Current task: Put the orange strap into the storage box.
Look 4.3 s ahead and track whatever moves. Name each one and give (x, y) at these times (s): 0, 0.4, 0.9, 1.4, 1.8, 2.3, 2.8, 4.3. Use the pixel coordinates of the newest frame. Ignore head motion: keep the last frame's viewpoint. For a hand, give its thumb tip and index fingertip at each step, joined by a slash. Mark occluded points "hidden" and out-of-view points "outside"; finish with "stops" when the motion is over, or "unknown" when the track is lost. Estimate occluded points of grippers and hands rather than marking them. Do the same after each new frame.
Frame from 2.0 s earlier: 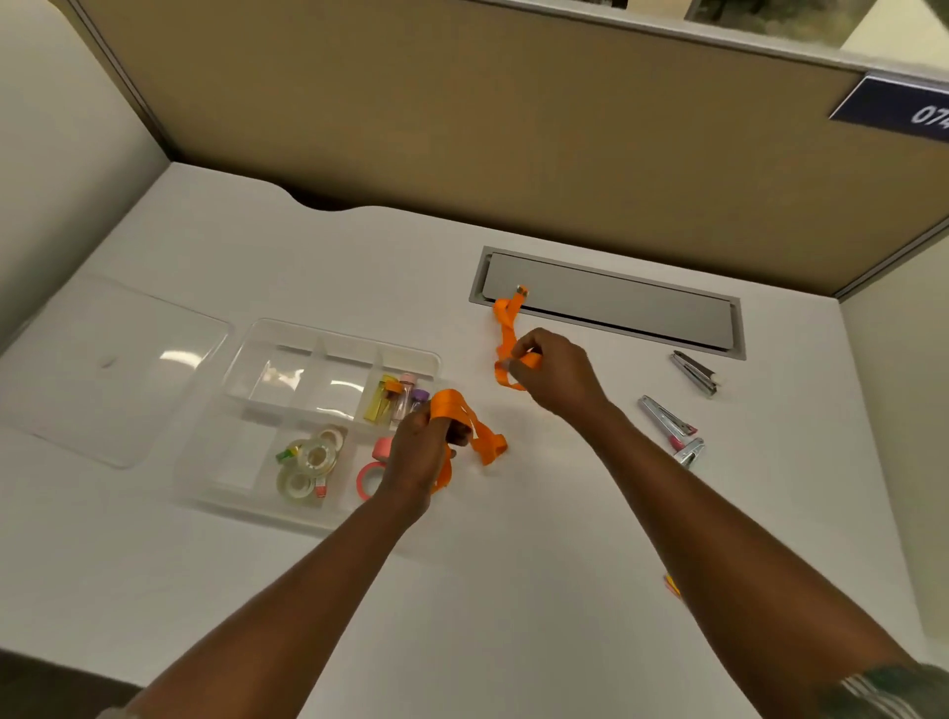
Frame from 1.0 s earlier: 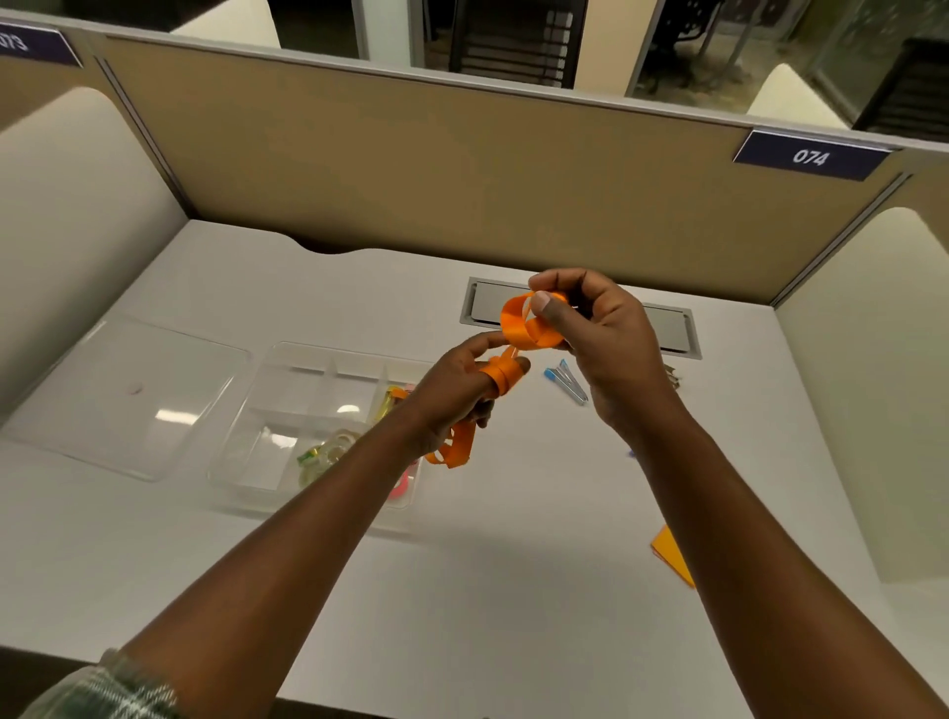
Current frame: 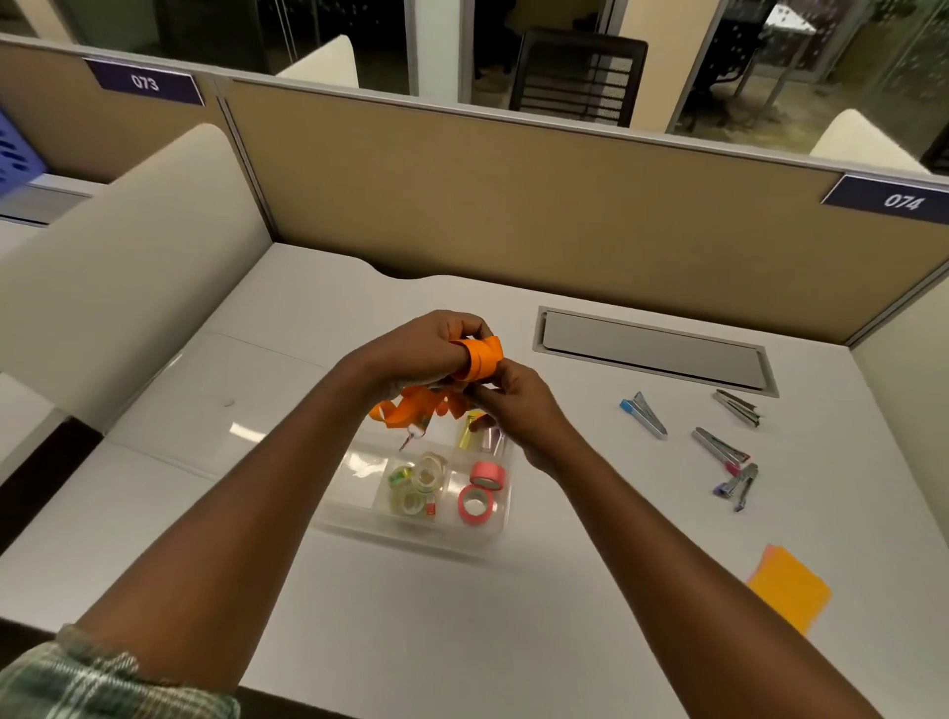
orange strap: (457, 379) (441, 359) (443, 383) (433, 413) stops
left hand: (485, 360)/(495, 359) (428, 323)/(445, 304) (418, 330)/(427, 328) (427, 397)/(425, 376) (427, 392)/(437, 375) (424, 412)/(403, 392) (435, 392)/(432, 385) (669, 535)/(658, 505)
right hand: (462, 383)/(458, 366) (455, 364)/(456, 355) (451, 382)/(451, 386) (439, 403)/(446, 410) (447, 393)/(446, 378) (438, 419)/(444, 409) (444, 428)/(443, 402) (737, 522)/(754, 495)

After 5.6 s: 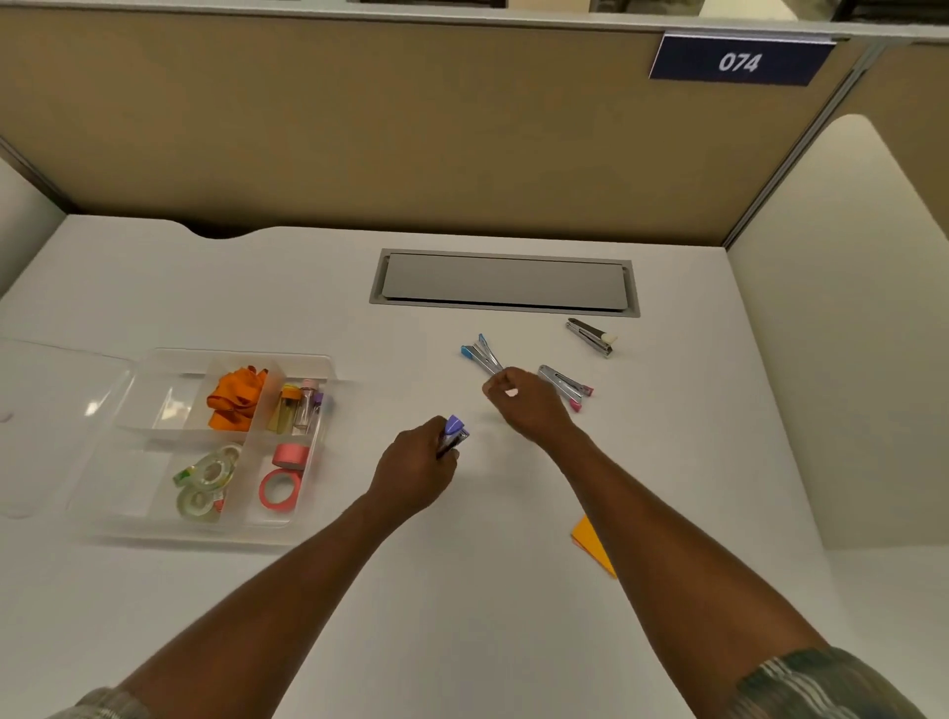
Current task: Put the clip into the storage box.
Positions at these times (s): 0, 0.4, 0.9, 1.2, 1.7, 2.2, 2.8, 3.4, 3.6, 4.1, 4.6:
purple-tipped metal stapler: (451, 434) (400, 471) (371, 482) (351, 480) (255, 468) (132, 461) (140, 465) (148, 469) stops
blue-tipped metal stapler: (483, 357) (478, 356) (461, 427) (406, 446) (295, 456) (174, 463) (148, 457) (157, 468) stops
left hand: (451, 449)/(442, 450) (403, 481)/(390, 485) (382, 479)/(385, 483) (336, 454)/(364, 469) (225, 440)/(267, 446) (114, 428)/(141, 444) (144, 434)/(170, 448) (149, 406)/(160, 424) (203, 400)/(213, 413) (384, 418)/(375, 438) (446, 448)/(434, 464)
right hand: (487, 388)/(492, 390) (482, 393)/(479, 380) (463, 451)/(464, 440) (394, 465)/(410, 432) (266, 453)/(257, 437) (143, 439)/(149, 443) (123, 413)/(112, 445) (169, 394)/(162, 417) (206, 396)/(198, 413) (470, 409)/(477, 415) (550, 418)/(570, 379)

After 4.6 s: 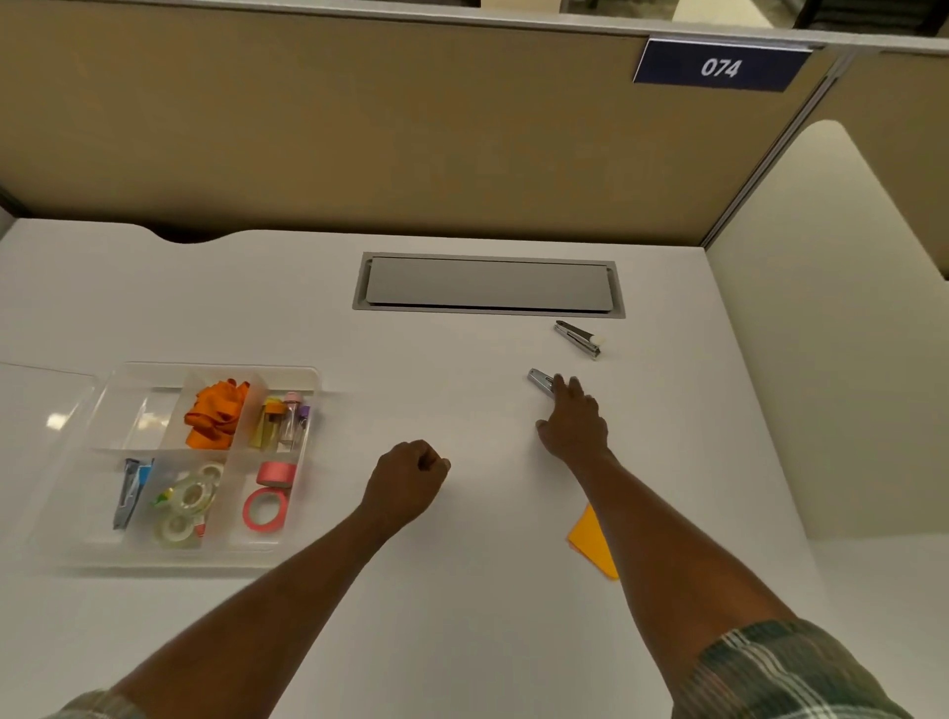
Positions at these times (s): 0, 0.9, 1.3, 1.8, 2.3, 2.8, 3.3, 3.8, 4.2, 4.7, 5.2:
pink-tipped metal stapler: (544, 384) (453, 440) (426, 464) (422, 461) (384, 490) (339, 495) (206, 474) (91, 463) (101, 472) (112, 482) (123, 492)
white-tipped metal stapler: (577, 340) (577, 340) (577, 340) (511, 400) (430, 498) (373, 500) (250, 485) (111, 485) (120, 479) (110, 489) (99, 501)
left hand: (442, 459)/(430, 476) (458, 454)/(445, 462) (444, 476)/(431, 480) (439, 470)/(432, 472) (405, 461)/(409, 483) (361, 480)/(366, 480) (200, 467)/(215, 475) (81, 464)/(77, 450) (94, 488)/(82, 476) (136, 470)/(126, 456) (306, 463)/(302, 443)
right hand: (544, 423)/(561, 383) (504, 376)/(512, 373) (561, 361)/(572, 319) (515, 410)/(517, 396) (427, 492)/(419, 484) (370, 467)/(375, 466) (243, 478)/(243, 460) (94, 475)/(109, 451) (111, 476)/(121, 470) (122, 454)/(134, 458) (306, 453)/(309, 453)

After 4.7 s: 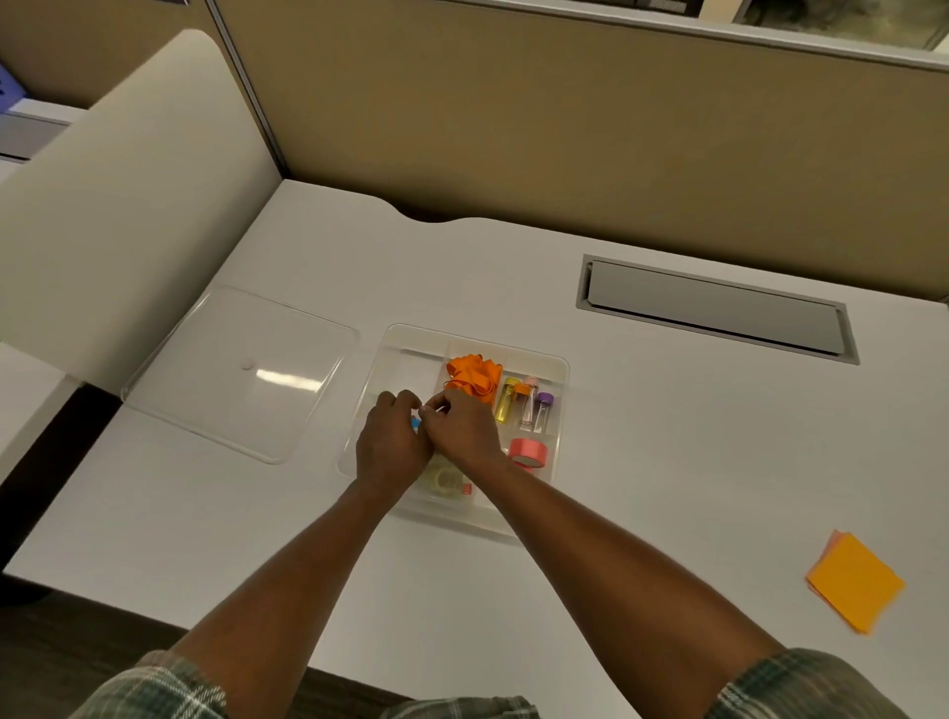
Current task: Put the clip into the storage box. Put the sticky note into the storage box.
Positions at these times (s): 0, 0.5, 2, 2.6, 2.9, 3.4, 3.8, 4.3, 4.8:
yellow-orange sticky note pad: (856, 583) (856, 583) (811, 579) (822, 521) (850, 502) (784, 473) (753, 487) (744, 497) (767, 462)
pink sticky note pad: hidden hidden (876, 643) (838, 588) stops
left hand: (431, 423)/(420, 409) (588, 450)/(580, 430) (785, 548)/(762, 525) (755, 502)/(754, 508) (811, 499)/(782, 466) (762, 474)/(754, 471) (733, 487)/(724, 483) (723, 495)/(714, 489) (732, 475)/(730, 463)
right hand: (429, 407)/(430, 412) (593, 441)/(589, 441) (830, 547)/(835, 545) (854, 506)/(843, 506) (882, 494)/(860, 488) (809, 504)/(828, 477) (787, 521)/(804, 477) (803, 511)/(808, 487) (879, 480)/(891, 491)

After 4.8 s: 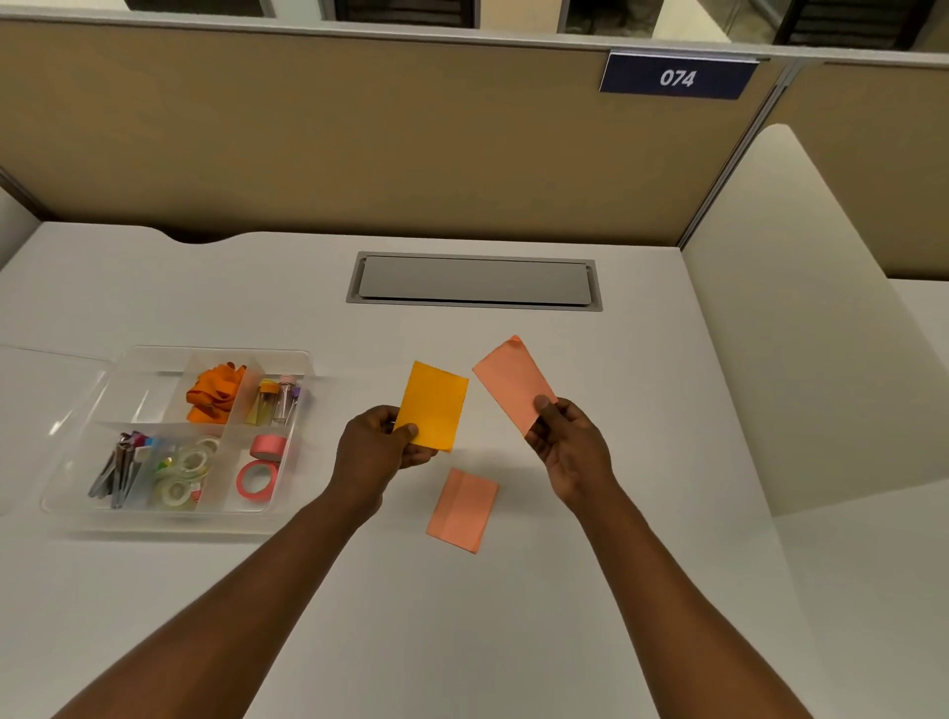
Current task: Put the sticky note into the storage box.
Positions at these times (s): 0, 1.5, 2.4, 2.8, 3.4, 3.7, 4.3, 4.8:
yellow-orange sticky note pad: (433, 406) (455, 361) (566, 487) (559, 493) (494, 457) (472, 449) (445, 479) hidden
pink sticky note pad: hidden (401, 401) (494, 482) (496, 498) (438, 488) (397, 483) (356, 505) hidden
pink sticky note pad: (463, 510) (463, 510) (471, 512) (457, 531) (467, 497) (458, 494) (441, 490) (424, 471)
left hand: (410, 425)/(410, 414) (444, 411)/(445, 401) (459, 514)/(466, 464) (455, 535)/(441, 478) (450, 472)/(463, 466) (442, 476)/(430, 436) (408, 494)/(424, 495) (380, 472)/(394, 468)
right hand: (536, 403)/(544, 410) (465, 416)/(472, 419) (559, 485)/(560, 496) (552, 493)/(552, 503) (506, 485)/(489, 482) (477, 488)/(473, 473) (473, 494)/(461, 484) (450, 481)/(446, 474)

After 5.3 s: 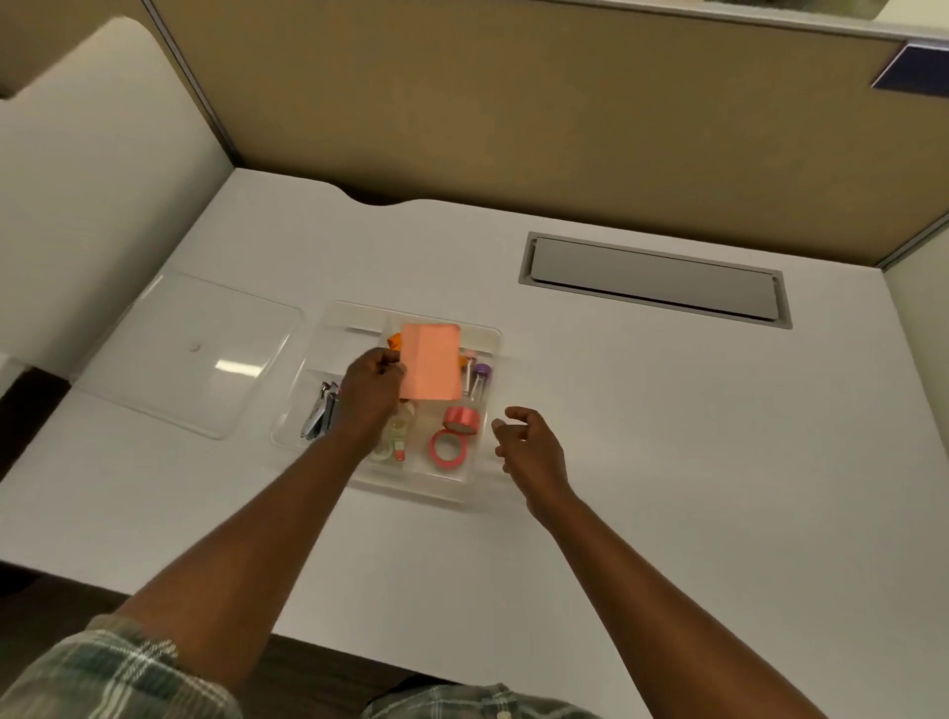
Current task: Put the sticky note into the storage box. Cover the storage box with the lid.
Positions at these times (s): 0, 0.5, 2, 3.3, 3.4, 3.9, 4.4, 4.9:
pink sticky note pad: (430, 362) (335, 334) (346, 349) stops
clear plastic lid: (193, 351) (193, 351) (267, 269) (400, 392) (401, 390) (402, 391) (402, 397) (401, 401)
left hand: (397, 365)/(403, 361) (304, 334)/(311, 327) (259, 301)/(261, 294) (291, 370)/(293, 350) (291, 367)/(294, 348) (310, 335)/(306, 334) (329, 292)/(331, 315) (328, 293)/(322, 308)
right hand: (496, 419)/(505, 411) (477, 428)/(488, 399) (468, 424)/(485, 396) (485, 411)/(487, 410) (486, 410)/(486, 410) (483, 374)/(484, 379) (493, 315)/(491, 340) (495, 317)/(501, 334)

